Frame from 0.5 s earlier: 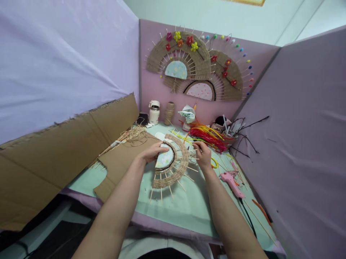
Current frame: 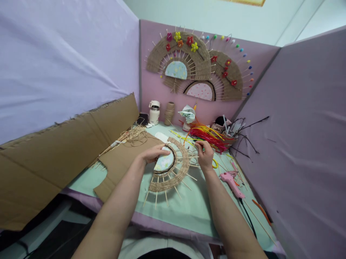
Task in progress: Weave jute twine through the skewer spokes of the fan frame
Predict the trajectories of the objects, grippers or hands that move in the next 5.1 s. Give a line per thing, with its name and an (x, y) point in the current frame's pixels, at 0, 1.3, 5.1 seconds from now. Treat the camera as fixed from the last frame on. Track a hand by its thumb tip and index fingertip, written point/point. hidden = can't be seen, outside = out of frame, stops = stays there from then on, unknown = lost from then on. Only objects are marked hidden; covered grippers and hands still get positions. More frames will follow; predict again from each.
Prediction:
semicircular fan frame with skewer spokes: (172, 165) (174, 177) (174, 177)
jute twine strand: (195, 144) (194, 144) (182, 139)
left hand: (171, 154)/(173, 149) (174, 163)/(177, 158) (175, 150)/(180, 147)
right hand: (197, 144)/(196, 144) (197, 143)/(195, 144) (181, 148)/(184, 149)

